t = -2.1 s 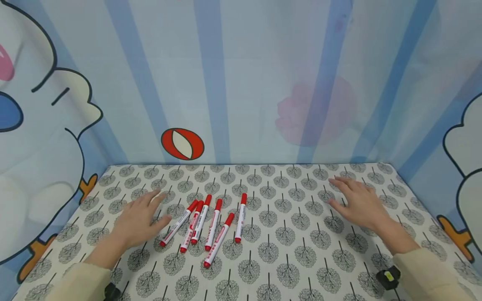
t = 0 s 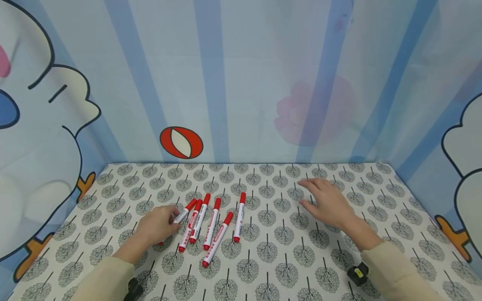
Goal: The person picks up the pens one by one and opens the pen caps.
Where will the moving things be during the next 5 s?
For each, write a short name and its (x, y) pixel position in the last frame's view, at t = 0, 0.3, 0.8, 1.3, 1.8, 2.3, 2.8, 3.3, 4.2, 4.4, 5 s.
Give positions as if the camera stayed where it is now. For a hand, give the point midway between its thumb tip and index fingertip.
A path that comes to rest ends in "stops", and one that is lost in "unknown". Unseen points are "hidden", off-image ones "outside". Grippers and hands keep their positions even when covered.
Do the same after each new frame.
white marker pen with red end: (178, 220) (176, 216) (180, 210) (196, 211) (216, 210) (230, 213) (242, 213) (247, 213) stops
red pen cap: (191, 204) (189, 203) (196, 199) (213, 203) (233, 205) (248, 210) (262, 211) (267, 213) stops
left hand: (184, 216) (181, 213) (183, 207) (197, 207) (213, 206) (227, 208) (239, 208) (244, 208) stops
right hand: (294, 188) (294, 189) (290, 191) (286, 193) (279, 196) (267, 202) (259, 206) stops

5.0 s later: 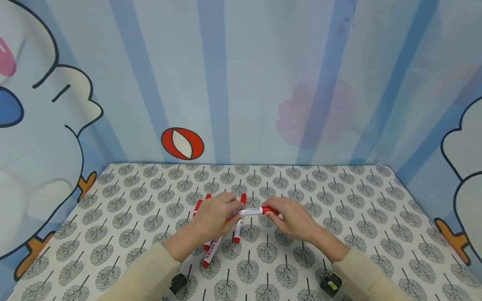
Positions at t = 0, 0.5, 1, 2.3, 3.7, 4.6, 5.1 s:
white marker pen with red end: (248, 212) (224, 208) (214, 206) (151, 199) (120, 210) (121, 208) (119, 211)
red pen cap: (269, 211) (289, 205) (292, 205) (301, 201) (300, 203) (303, 199) (310, 199)
left hand: (244, 207) (225, 204) (213, 203) (158, 196) (127, 210) (131, 205) (147, 200)
right hand: (261, 208) (279, 204) (281, 202) (289, 197) (290, 200) (293, 198) (299, 199)

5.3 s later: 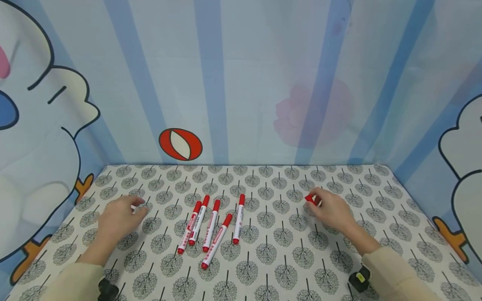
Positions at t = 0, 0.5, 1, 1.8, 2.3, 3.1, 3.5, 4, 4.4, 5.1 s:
red pen cap: (312, 199) (320, 196) (328, 196) (328, 198) stops
left hand: (153, 201) (168, 201) (181, 204) (190, 210) (192, 209) (195, 211) (194, 213) (194, 218) (195, 222) (191, 219)
right hand: (302, 197) (312, 196) (319, 195) (319, 197) (320, 196) (319, 191) (313, 188) (302, 188) (294, 191) (285, 196)

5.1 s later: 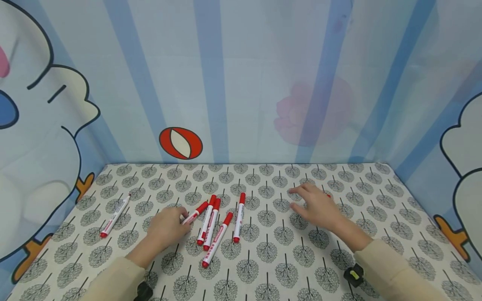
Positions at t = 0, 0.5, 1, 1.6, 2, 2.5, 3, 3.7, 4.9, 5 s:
white marker pen with red end: (188, 220) (189, 210) (204, 208) (223, 207) (231, 206) (242, 209) (245, 210) (245, 209) (232, 206) (231, 206)
red pen cap: (202, 207) (206, 200) (223, 201) (242, 202) (250, 203) (261, 207) (267, 210) (269, 209) (278, 207) (278, 207)
left hand: (192, 217) (193, 207) (207, 205) (223, 203) (230, 203) (240, 205) (243, 206) (239, 206) (227, 203) (226, 204)
right hand: (285, 194) (283, 196) (281, 196) (275, 198) (268, 200) (261, 204) (258, 207) (260, 207) (269, 205) (269, 205)

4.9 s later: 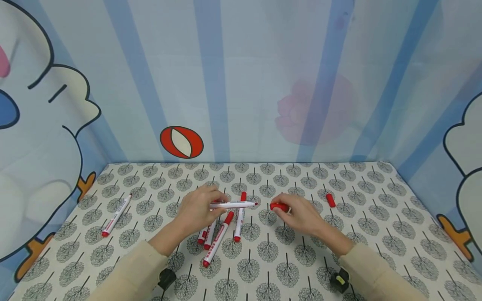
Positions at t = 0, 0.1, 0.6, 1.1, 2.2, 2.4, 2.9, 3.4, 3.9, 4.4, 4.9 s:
white marker pen with red end: (233, 205) (232, 205) (225, 206) (209, 204) (160, 203) (153, 204) (141, 206) (135, 210) (132, 212) stops
left hand: (227, 202) (227, 203) (220, 203) (206, 203) (163, 202) (157, 203) (146, 208) (137, 214) (136, 218) (135, 216) (136, 213)

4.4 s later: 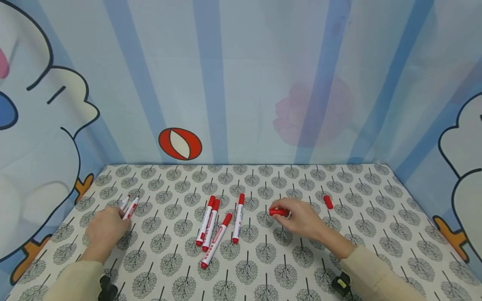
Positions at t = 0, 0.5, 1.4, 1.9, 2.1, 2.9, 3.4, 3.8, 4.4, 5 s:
red pen cap: (279, 212) (279, 211) (287, 205) (300, 198) (305, 196) (333, 190) (340, 196) (338, 198) (337, 199) (337, 203)
left hand: (133, 218) (134, 214) (161, 203) (182, 204) (186, 206) (195, 210) (197, 213) (197, 214) (197, 215) (203, 211)
right hand: (269, 209) (270, 209) (277, 203) (291, 196) (296, 194) (323, 188) (330, 195) (330, 198) (331, 196) (330, 189)

